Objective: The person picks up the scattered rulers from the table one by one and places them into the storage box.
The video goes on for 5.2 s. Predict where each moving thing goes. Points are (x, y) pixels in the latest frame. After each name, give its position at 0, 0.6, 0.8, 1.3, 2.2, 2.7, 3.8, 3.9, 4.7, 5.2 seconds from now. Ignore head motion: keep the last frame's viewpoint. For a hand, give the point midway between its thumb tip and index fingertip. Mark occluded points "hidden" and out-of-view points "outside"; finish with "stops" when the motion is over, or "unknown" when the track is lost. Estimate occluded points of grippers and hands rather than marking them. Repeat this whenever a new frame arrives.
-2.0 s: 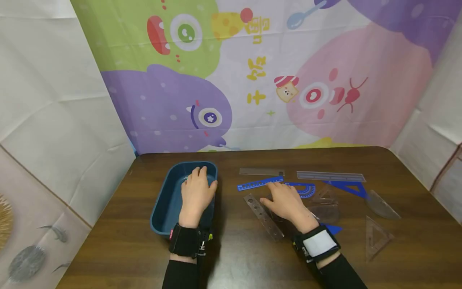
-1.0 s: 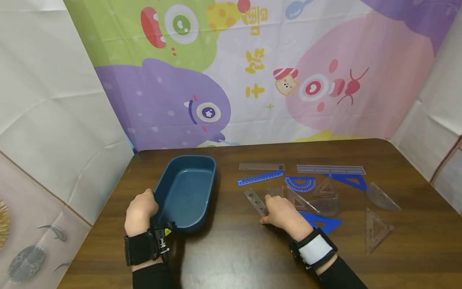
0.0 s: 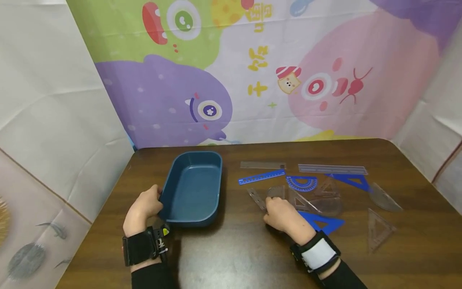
short clear straight ruler: (262, 205) (263, 200) (259, 187) (237, 171) (210, 185) (206, 186) (206, 190) stops
right hand: (264, 208) (266, 199) (260, 189) (239, 173) (204, 186) (203, 192) (240, 180) (248, 180) (265, 192) (265, 194)

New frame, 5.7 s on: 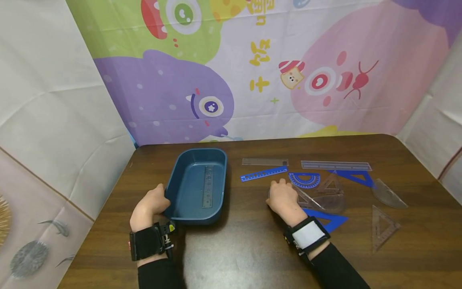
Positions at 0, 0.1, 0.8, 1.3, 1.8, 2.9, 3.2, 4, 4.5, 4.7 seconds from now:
clear protractor: (271, 195) (271, 195) hidden hidden hidden hidden (252, 186) (219, 182) (216, 193) (210, 204)
right hand: (266, 192) (266, 192) (265, 190) (267, 187) (274, 183) (257, 174) (250, 172) (222, 181) (215, 194) (216, 198)

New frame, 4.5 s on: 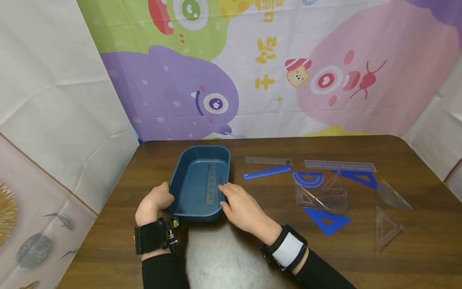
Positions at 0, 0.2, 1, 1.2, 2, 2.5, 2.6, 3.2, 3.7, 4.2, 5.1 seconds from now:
clear protractor: (219, 191) (213, 201) (207, 201) stops
clear protractor: (335, 203) (335, 203) (335, 203) (335, 203) (330, 200) (329, 201) (329, 201) (329, 200) (327, 199) (328, 192) (303, 181)
right hand: (218, 192) (219, 196) (263, 187) (279, 188) (321, 192) (319, 197) (319, 198) (320, 197) (325, 192) (326, 184) (298, 170)

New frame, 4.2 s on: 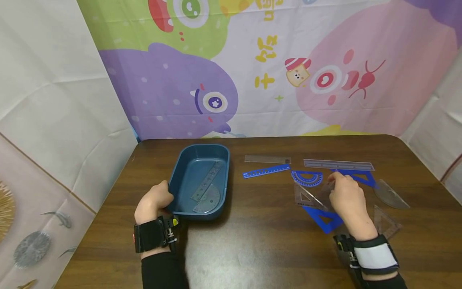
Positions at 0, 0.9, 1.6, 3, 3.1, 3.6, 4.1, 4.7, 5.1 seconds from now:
clear protractor: (327, 191) (302, 180) (218, 190) (206, 193) stops
right hand: (325, 183) (298, 169) (224, 186) (232, 191) (243, 187) (294, 191) (322, 215) (321, 217) (321, 221)

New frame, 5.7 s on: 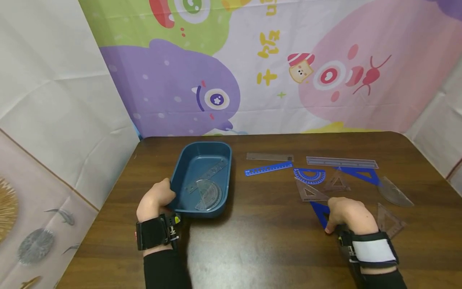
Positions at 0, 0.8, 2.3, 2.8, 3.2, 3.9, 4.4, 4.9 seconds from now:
blue triangle set square: (323, 214) (302, 208) (207, 204) (207, 203) stops
right hand: (322, 218) (302, 209) (215, 199) (215, 197) (227, 188) (296, 186) (303, 191) (302, 192)

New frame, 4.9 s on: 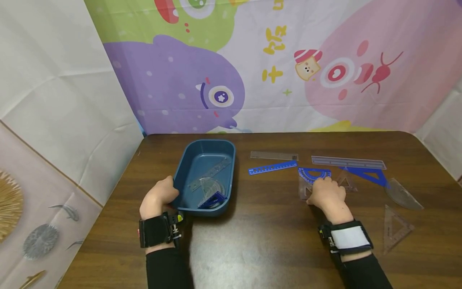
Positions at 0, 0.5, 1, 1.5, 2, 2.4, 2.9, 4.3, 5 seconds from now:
clear triangle set square: (306, 189) (304, 191) (299, 187) (285, 178) (246, 183) (215, 196) (207, 207) (206, 191) (209, 189)
right hand: (306, 192) (305, 193) (300, 185) (283, 178) (252, 181) (225, 193) (216, 200) (218, 185) (269, 166)

